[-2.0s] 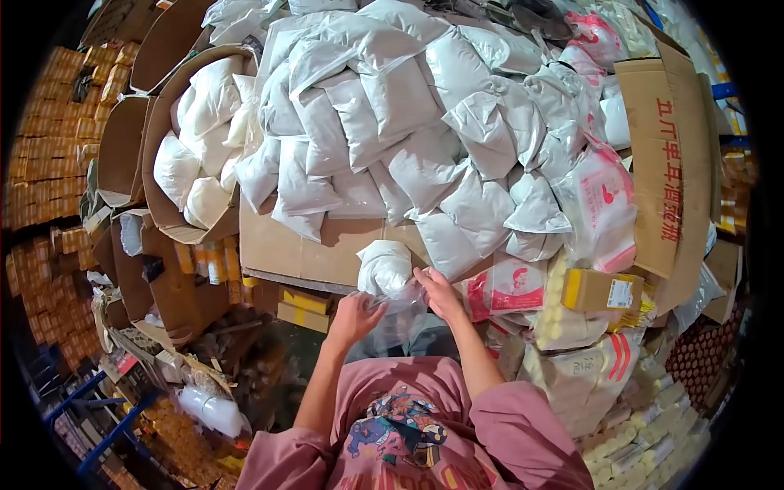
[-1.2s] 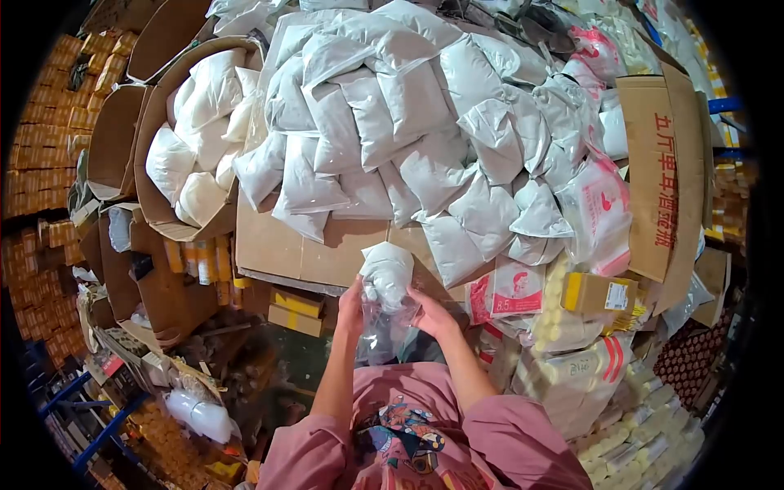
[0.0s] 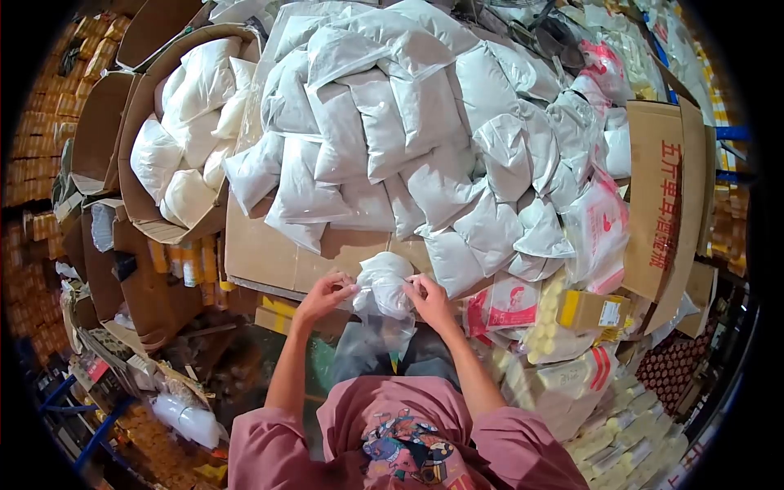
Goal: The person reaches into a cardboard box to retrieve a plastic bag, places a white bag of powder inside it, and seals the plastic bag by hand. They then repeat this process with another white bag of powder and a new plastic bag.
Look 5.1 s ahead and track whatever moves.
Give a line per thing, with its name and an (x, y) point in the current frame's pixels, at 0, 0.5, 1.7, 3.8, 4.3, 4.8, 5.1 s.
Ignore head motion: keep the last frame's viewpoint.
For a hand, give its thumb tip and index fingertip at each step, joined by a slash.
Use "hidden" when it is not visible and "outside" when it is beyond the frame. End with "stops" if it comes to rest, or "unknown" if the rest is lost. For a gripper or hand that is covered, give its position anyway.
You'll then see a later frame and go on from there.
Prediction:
white bag of powder: (385, 283) (383, 288) (402, 285) hidden hidden hidden (417, 282)
clear zip plastic bag: (382, 317) (375, 325) (409, 314) hidden hidden hidden (416, 287)
left hand: (357, 288)/(354, 292) (359, 282)/(353, 300) (386, 271)/(383, 281) unknown
right hand: (408, 287)/(420, 291) (397, 292)/(401, 306) (414, 257)/(397, 262) unknown

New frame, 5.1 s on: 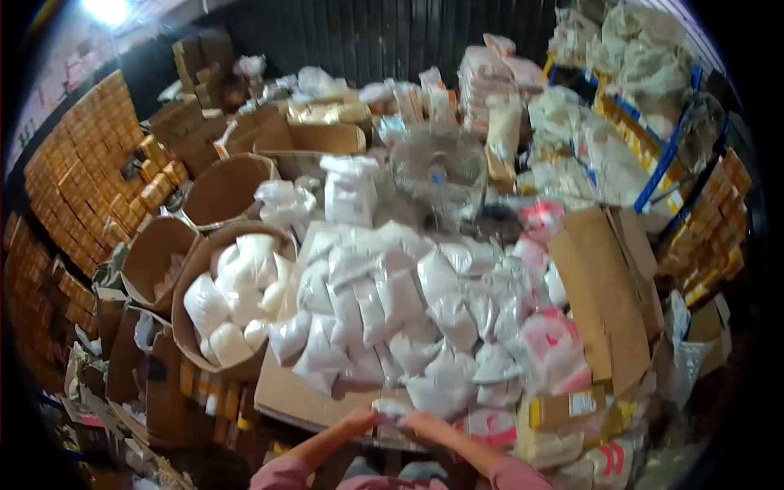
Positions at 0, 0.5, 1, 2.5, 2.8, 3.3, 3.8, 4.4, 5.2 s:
white bag of powder: (391, 408) (396, 409) (393, 406) (396, 414) (394, 411) (391, 417) (391, 416) (380, 417) (380, 422)
clear zip plastic bag: (391, 412) (395, 411) (391, 408) (395, 417) (392, 415) (391, 424) (390, 420) (378, 422) (379, 429)
left hand: (376, 426)/(378, 423) (375, 415)/(380, 413) (367, 414)/(373, 410) (373, 423)/(371, 425) (370, 414)/(368, 413) (363, 427)/(370, 424) (361, 414)/(369, 414) (353, 443)/(361, 440) (378, 457)/(379, 454)
right hand: (404, 429)/(407, 427) (418, 418)/(409, 413) (416, 412)/(412, 408) (419, 418)/(422, 421) (419, 412)/(415, 410) (418, 424)/(413, 425) (417, 412)/(411, 415) (399, 446)/(395, 445) (399, 453)/(398, 456)

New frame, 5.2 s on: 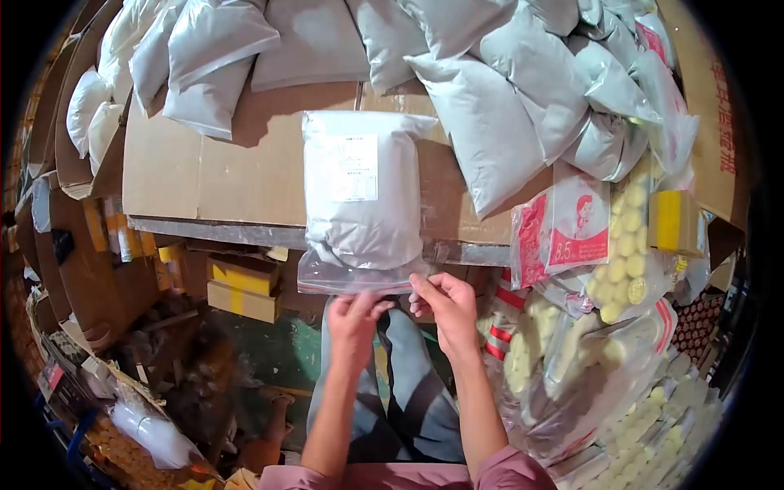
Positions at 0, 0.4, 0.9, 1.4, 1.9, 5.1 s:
left hand: (366, 291)/(369, 280) (409, 288)/(411, 284) (412, 289)/(415, 286) (408, 291)/(407, 285) (380, 284)/(383, 282) unknown

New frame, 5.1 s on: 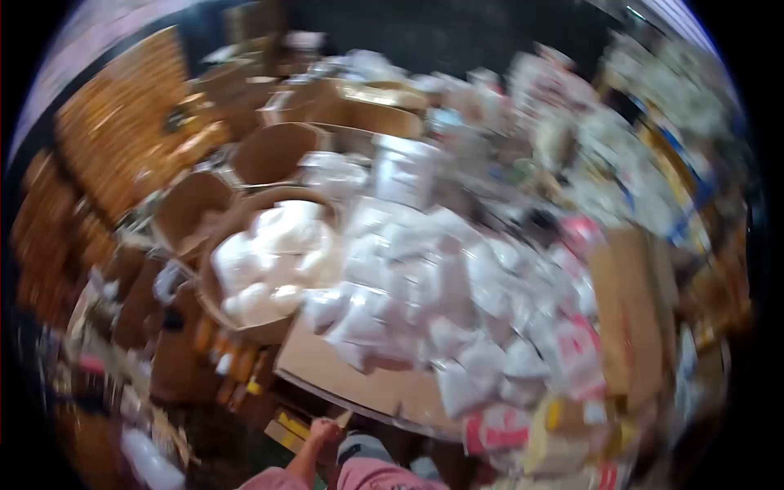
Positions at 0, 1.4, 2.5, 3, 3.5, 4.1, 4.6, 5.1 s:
clear zip plastic bag: hidden hidden hidden hidden hidden (416, 450) (569, 435) (523, 426)

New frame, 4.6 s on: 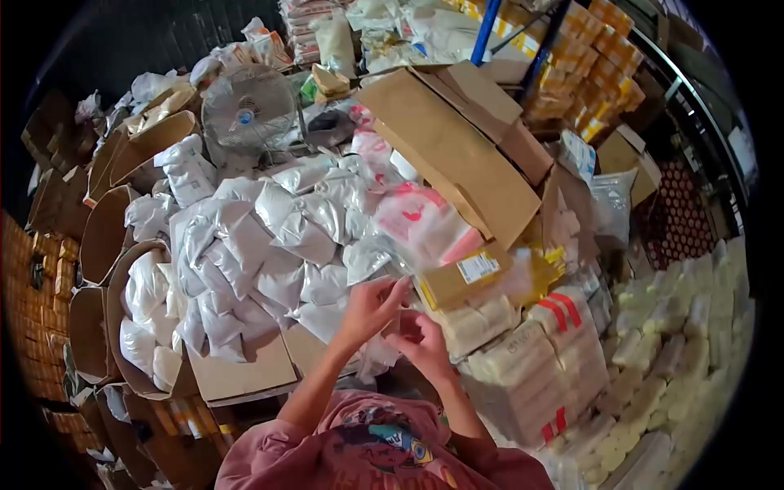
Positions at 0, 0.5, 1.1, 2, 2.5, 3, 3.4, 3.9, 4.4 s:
clear zip plastic bag: (382, 343) (325, 355) (206, 427) outside outside outside outside (299, 486) (317, 448)
left hand: (401, 283)/(400, 294) (241, 307)/(246, 293) outside outside outside outside outside (295, 480)/(297, 475) (312, 448)/(309, 447)
right hand: (386, 338)/(392, 318) (327, 337)/(329, 311) (182, 397)/(183, 391) outside outside outside outside (308, 485)/(304, 480) (317, 464)/(318, 447)

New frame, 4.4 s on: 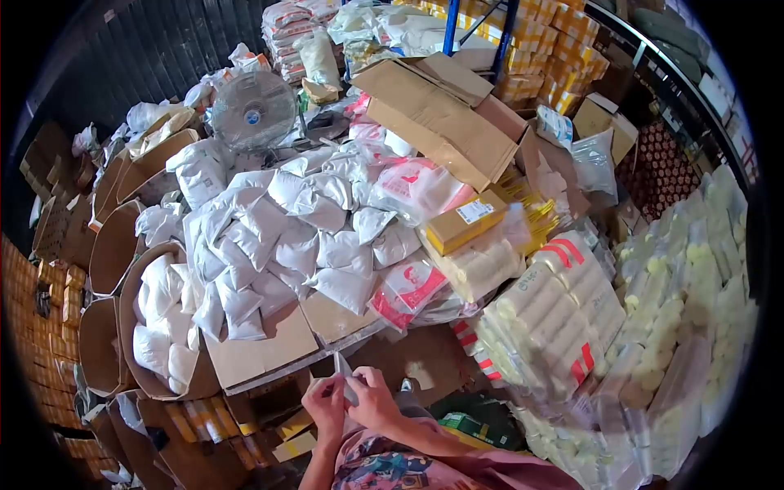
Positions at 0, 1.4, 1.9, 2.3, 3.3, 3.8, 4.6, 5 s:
clear zip plastic bag: (345, 380) (277, 291) (305, 269) hidden hidden hidden (331, 292) (303, 252)
left hand: (341, 379)/(337, 380) (275, 295)/(279, 293) (299, 279)/(303, 283) (325, 278)/(326, 283) (324, 292)/(324, 293) (334, 296)/(329, 296) (316, 265)/(323, 272) (302, 246)/(301, 255)
right hand: (347, 400)/(347, 378) (284, 305)/(282, 297) (307, 284)/(306, 285) (340, 297)/(343, 300) (322, 294)/(323, 284) (332, 299)/(331, 293) (327, 275)/(329, 274) (308, 254)/(313, 252)

